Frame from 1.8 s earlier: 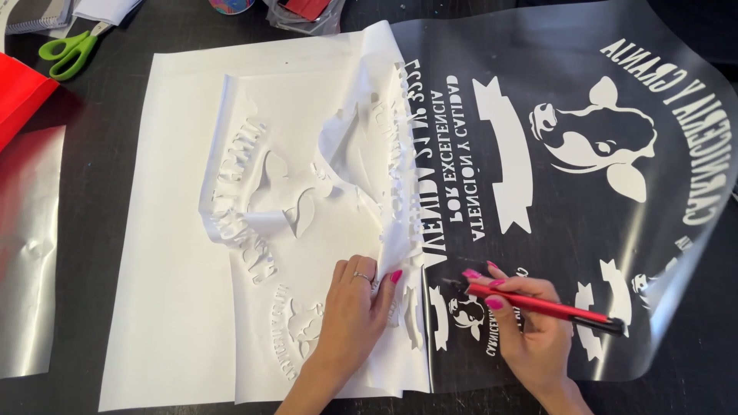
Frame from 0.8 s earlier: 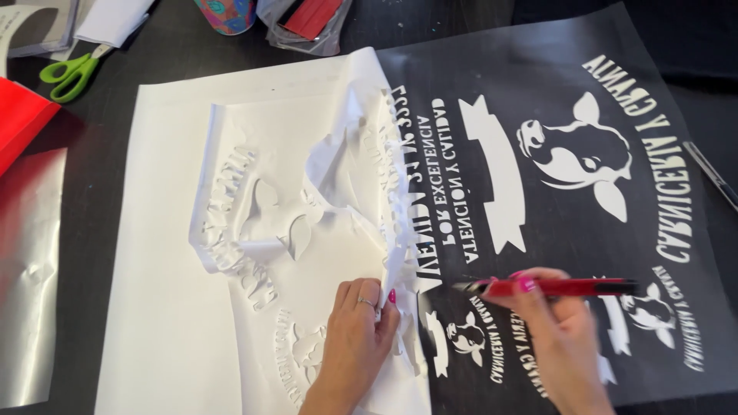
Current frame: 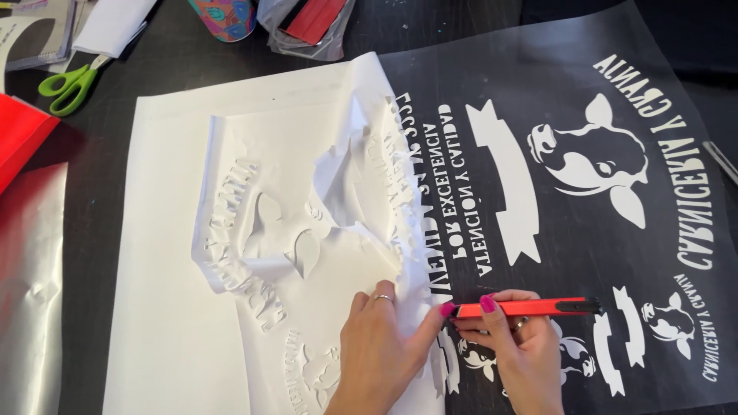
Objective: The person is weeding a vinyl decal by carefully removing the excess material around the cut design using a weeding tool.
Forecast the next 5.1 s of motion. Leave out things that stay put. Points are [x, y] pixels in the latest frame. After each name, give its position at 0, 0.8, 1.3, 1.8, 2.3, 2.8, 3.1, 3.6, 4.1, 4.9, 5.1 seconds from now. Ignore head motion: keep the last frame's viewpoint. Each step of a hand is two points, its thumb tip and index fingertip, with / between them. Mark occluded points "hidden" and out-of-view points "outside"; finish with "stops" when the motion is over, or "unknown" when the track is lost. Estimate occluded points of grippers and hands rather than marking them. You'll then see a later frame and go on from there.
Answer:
red craft knife: [525, 308] [521, 303] [522, 304] [609, 292] [519, 243] [521, 241] [518, 241] [523, 241] [592, 231] [529, 198] [531, 197]
clear sheet with white cow decal: [542, 221] [542, 221] [547, 215] [554, 207] [560, 201] [560, 201] [560, 201] [554, 204] [555, 203] [547, 196] [547, 196]
white excess vinyl: [332, 248] [336, 241] [331, 239] [326, 231] [332, 221] [339, 217] [336, 218] [341, 208] [343, 213] [338, 214] [335, 214]
left hand: [438, 305]/[401, 311] [419, 289]/[419, 299] [400, 298]/[378, 317] [443, 270]/[377, 231] [416, 257]/[386, 268] [421, 256]/[384, 260] [426, 251]/[384, 255] [423, 253]/[419, 257] [439, 255]/[390, 247] [403, 219]/[397, 228] [402, 220]/[396, 229]
right hand: [486, 298]/[489, 302] [482, 296]/[487, 301] [499, 294]/[494, 297] [570, 274]/[555, 272] [491, 236]/[487, 240] [493, 231]/[495, 237] [486, 231]/[487, 237] [496, 232]/[495, 239] [571, 223]/[566, 221] [500, 186]/[494, 193] [502, 185]/[494, 192]

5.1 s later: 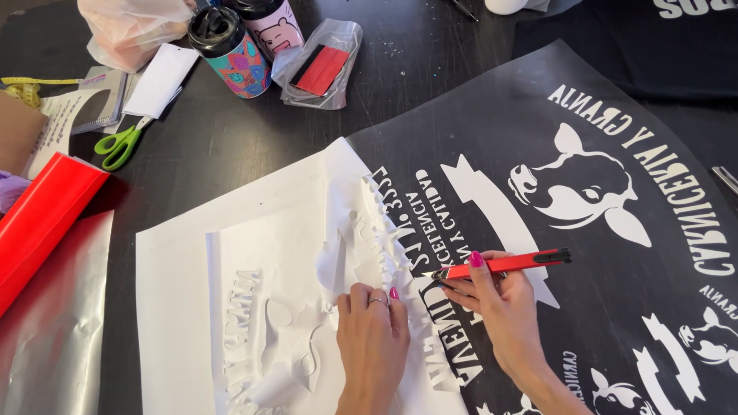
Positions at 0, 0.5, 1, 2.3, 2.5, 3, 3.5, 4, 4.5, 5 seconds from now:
red craft knife: [505, 264] [519, 252] [488, 245] [448, 228] [437, 229] [438, 222] [441, 222] [583, 184] [574, 367] [512, 404]
clear sheet with white cow decal: [540, 240] [540, 240] [540, 240] [540, 240] [540, 240] [540, 240] [540, 240] [540, 240] [548, 245] [525, 258]
white excess vinyl: [323, 309] [321, 308] [322, 310] [303, 301] [297, 302] [294, 296] [294, 292] [293, 317] [306, 326] [285, 370]
left hand: [390, 300]/[386, 309] [411, 279]/[385, 295] [377, 266]/[376, 274] [370, 244]/[367, 255] [362, 244]/[360, 266] [363, 242]/[352, 265] [358, 244]/[351, 268] [363, 253]/[341, 255] [360, 407]/[288, 359] [389, 377]/[355, 385]
right hand: [473, 258]/[470, 263] [484, 246]/[481, 247] [455, 235]/[455, 243] [420, 221]/[422, 225] [409, 225]/[410, 229] [408, 222]/[410, 225] [410, 221]/[410, 226] [575, 176]/[552, 175] [569, 381]/[545, 322] outside/[479, 377]

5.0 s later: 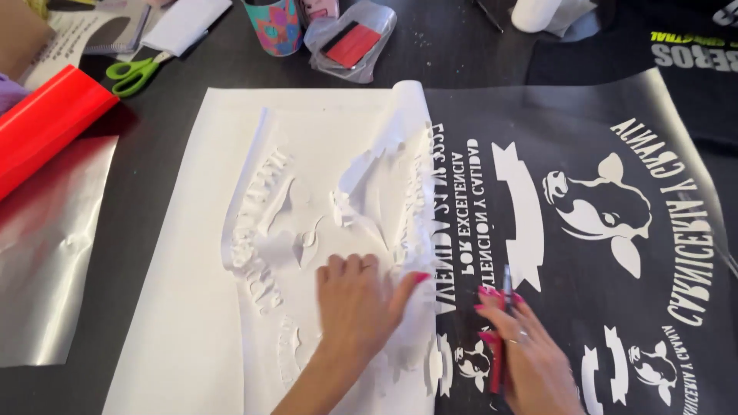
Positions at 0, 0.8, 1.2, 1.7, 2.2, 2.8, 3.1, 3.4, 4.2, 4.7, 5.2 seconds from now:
red craft knife: [502, 340] [563, 334] [566, 225] [535, 226] [538, 230] [616, 213] [736, 210] [541, 119] [535, 129] stops
clear sheet with white cow decal: [548, 248] [581, 247] stops
white excess vinyl: [329, 242] [366, 202] [369, 203] [369, 194] [371, 191] [363, 201] [361, 201] [372, 190] [380, 185] [377, 182] [373, 181]
left hand: [416, 275]/[376, 280] [429, 256]/[402, 242] [466, 212]/[443, 203] [454, 199]/[433, 214] [449, 193]/[423, 203] [449, 218]/[425, 210] [448, 123]/[411, 124] [433, 124]/[411, 122] [408, 119]/[398, 122] [402, 119]/[393, 119] [399, 119]/[387, 124]
right hand: [504, 362]/[485, 308] [548, 343]/[530, 281] [547, 206]/[538, 207] [517, 211]/[518, 221] [517, 215]/[521, 222] [620, 210]/[600, 200] outside/[704, 189] [528, 137]/[531, 117] [522, 142]/[526, 131] stops

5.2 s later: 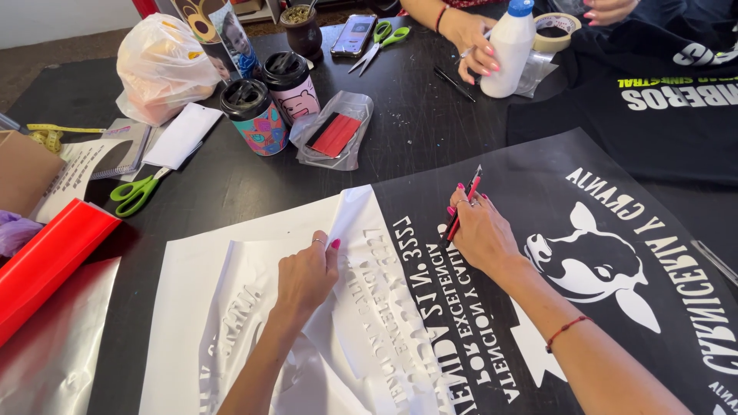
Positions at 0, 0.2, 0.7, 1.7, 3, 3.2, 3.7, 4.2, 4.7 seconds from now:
red craft knife: [465, 205] [466, 205] [463, 206] [391, 202] [393, 202] [392, 202] [392, 203] [398, 185] [439, 220]
clear sheet with white cow decal: [549, 302] [549, 302] [549, 302] [531, 291] [533, 292] [533, 292] [533, 292] [524, 287] [536, 303]
white excess vinyl: [329, 317] [327, 319] [319, 322] [319, 310] [314, 314] [312, 314] [307, 319] [291, 314] [302, 332]
left hand: [333, 246]/[324, 250] [331, 248]/[322, 253] [325, 256]/[317, 262] [338, 213]/[332, 227] [310, 234]/[308, 243] [307, 238]/[305, 245] [301, 244]/[299, 258] [308, 240]/[288, 226] [373, 261]/[361, 257]
right hand: [456, 222]/[459, 212] [455, 222]/[458, 211] [451, 220]/[455, 208] [392, 213]/[380, 203] [395, 215]/[378, 197] [395, 215]/[378, 196] [393, 215]/[379, 201] [381, 182]/[370, 165] [426, 208]/[411, 208]

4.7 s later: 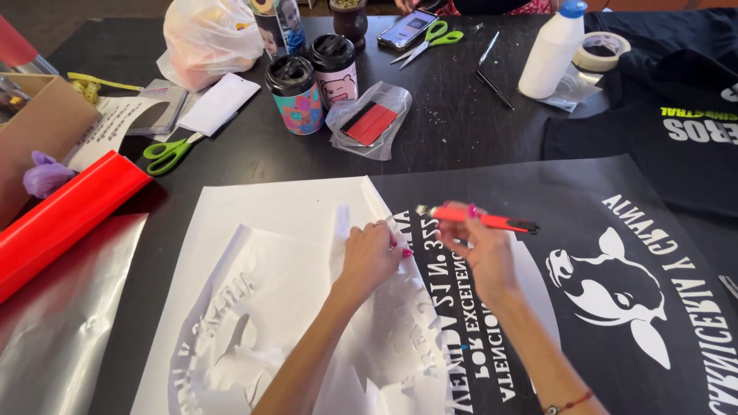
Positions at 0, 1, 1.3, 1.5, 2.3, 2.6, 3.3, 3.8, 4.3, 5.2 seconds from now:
red craft knife: [480, 219] [465, 233] [467, 233] [472, 232] [453, 235] [452, 237] [450, 236] [460, 235] [452, 241] [453, 237]
clear sheet with white cow decal: [565, 317] [565, 317] [565, 317] [564, 313] [550, 321] [554, 322] [559, 318] [564, 321] [564, 321] [568, 314]
white excess vinyl: [323, 311] [331, 303] [331, 298] [337, 300] [329, 315] [331, 315] [334, 313] [336, 316] [334, 317] [350, 310]
left hand: [401, 252]/[388, 246] [393, 245]/[393, 247] [392, 250]/[387, 252] [389, 256]/[383, 256] [384, 244]/[370, 238] [379, 247]/[375, 249] [381, 244]/[381, 229] [369, 256]/[376, 243] [376, 250]/[378, 237] [381, 237]/[380, 238]
right hand: [470, 205]/[453, 203] [453, 227]/[458, 231] [456, 226]/[461, 231] [461, 224]/[463, 229] [439, 230]/[444, 232] [436, 232]/[443, 231] [438, 232]/[443, 233] [447, 229]/[449, 231] [441, 235]/[444, 234] [442, 236]/[446, 235]

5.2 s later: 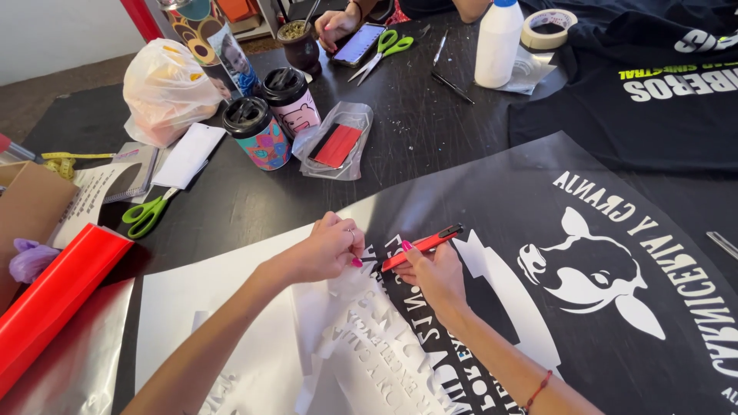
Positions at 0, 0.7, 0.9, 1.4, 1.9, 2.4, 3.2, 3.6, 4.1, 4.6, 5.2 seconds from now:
red craft knife: [420, 248] [447, 231] [452, 272] [405, 275] [406, 268] [406, 270] [400, 327] [402, 328] [405, 330] [407, 329] [415, 367]
clear sheet with white cow decal: [542, 307] [541, 350] [541, 350] [543, 342] [536, 328] [538, 335] [524, 343] [526, 343] [537, 343] [541, 342] [532, 350]
white excess vinyl: [334, 340] [311, 394] [309, 396] [297, 402] [300, 386] [299, 390] [289, 405] [286, 404] [291, 404] [294, 402] [288, 404]
left hand: [353, 259]/[353, 260] [365, 376]/[321, 403] [377, 366]/[332, 366] [336, 381]/[335, 396] [334, 407]/outside [317, 406]/[310, 413] [399, 379]/[361, 376] [382, 367]/[378, 385] [373, 370]/[361, 397] [361, 380]/[348, 410] [372, 380]/[362, 410]
right hand: [407, 250]/[414, 246] [432, 231]/[421, 222] [458, 286]/[447, 276] [385, 300]/[417, 277] [387, 293]/[417, 278] [385, 294]/[418, 276] [407, 361]/[413, 347] [405, 359]/[414, 349] [405, 359]/[421, 353] [410, 358]/[422, 352] [421, 386]/[428, 387]

